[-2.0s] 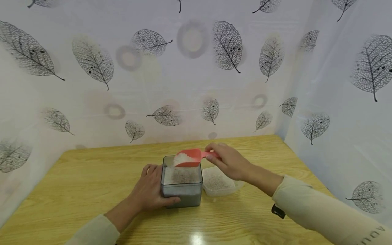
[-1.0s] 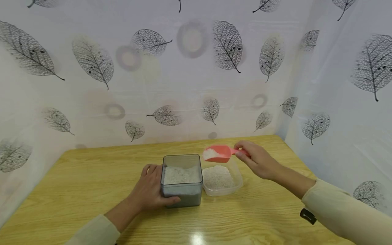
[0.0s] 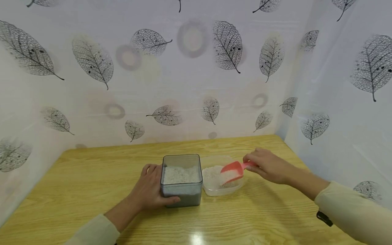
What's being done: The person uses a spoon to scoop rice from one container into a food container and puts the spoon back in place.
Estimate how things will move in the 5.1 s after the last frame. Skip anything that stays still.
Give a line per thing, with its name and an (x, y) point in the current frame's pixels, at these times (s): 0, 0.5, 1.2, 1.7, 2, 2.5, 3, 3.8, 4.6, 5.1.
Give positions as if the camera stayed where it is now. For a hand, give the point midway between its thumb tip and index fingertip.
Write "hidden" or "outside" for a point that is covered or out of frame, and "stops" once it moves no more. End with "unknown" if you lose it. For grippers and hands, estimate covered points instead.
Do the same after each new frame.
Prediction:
red plastic scoop: (236, 171) (242, 166) (226, 147) (207, 149) (196, 159) (183, 173) (179, 177) (180, 172) (190, 161) (206, 154)
right hand: (246, 168) (250, 162) (238, 144) (220, 146) (206, 156) (190, 171) (187, 178) (189, 172) (203, 161) (220, 156)

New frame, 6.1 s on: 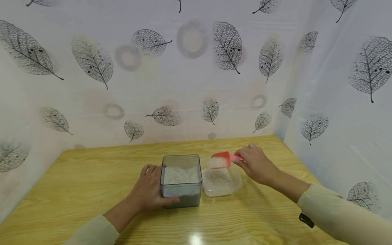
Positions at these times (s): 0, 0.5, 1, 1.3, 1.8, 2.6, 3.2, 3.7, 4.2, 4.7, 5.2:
red plastic scoop: (224, 160) (230, 163) (226, 152) (213, 147) (191, 160) (187, 169) (183, 172) (183, 173) (181, 171) (184, 167) (190, 159)
right hand: (234, 161) (239, 162) (237, 152) (225, 147) (203, 155) (194, 162) (190, 169) (190, 170) (189, 167) (194, 163) (201, 158)

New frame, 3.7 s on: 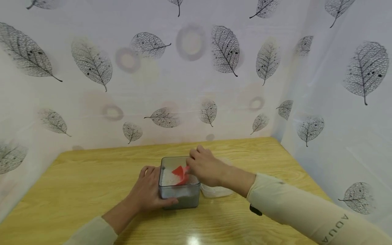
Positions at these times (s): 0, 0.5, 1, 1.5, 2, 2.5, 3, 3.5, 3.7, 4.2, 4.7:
red plastic scoop: (181, 174) (179, 172) (183, 168) (189, 160) (206, 153) (227, 154) (236, 163) (241, 167) (240, 166) (236, 162) (225, 153)
right hand: (188, 172) (187, 169) (192, 165) (200, 159) (219, 152) (239, 154) (248, 162) (251, 165) (252, 164) (248, 160) (239, 151)

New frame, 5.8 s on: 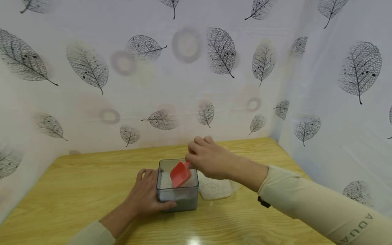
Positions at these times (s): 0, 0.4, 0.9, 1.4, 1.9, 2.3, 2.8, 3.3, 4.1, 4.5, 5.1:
red plastic scoop: (181, 173) (182, 174) (179, 178) (177, 180) (177, 180) (177, 178) (183, 168) (201, 156) (223, 168) (224, 174) (218, 150)
right hand: (190, 166) (189, 168) (187, 174) (186, 179) (185, 179) (186, 175) (195, 166) (214, 156) (235, 166) (233, 171) (230, 147)

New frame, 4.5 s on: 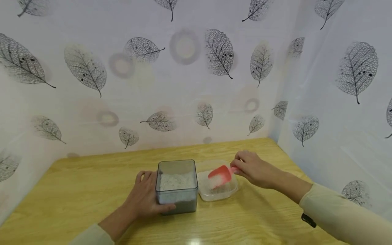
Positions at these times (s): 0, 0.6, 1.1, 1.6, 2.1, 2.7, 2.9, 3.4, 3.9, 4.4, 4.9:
red plastic scoop: (223, 175) (217, 151) (189, 158) (189, 176) (189, 183) (187, 182) (185, 181) (180, 179) (187, 167) (212, 155) (232, 159)
right hand: (232, 172) (229, 147) (198, 150) (187, 166) (191, 173) (191, 178) (190, 177) (190, 175) (200, 164) (225, 153) (243, 156)

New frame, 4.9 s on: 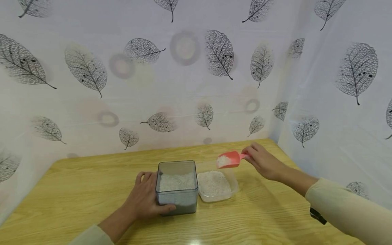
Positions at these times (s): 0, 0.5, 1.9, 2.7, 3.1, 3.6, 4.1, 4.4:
red plastic scoop: (232, 159) (240, 162) (199, 159) (179, 184) (179, 185) (176, 183) (176, 179) (178, 176)
right hand: (243, 157) (251, 159) (211, 153) (186, 177) (185, 182) (183, 182) (185, 176) (190, 172)

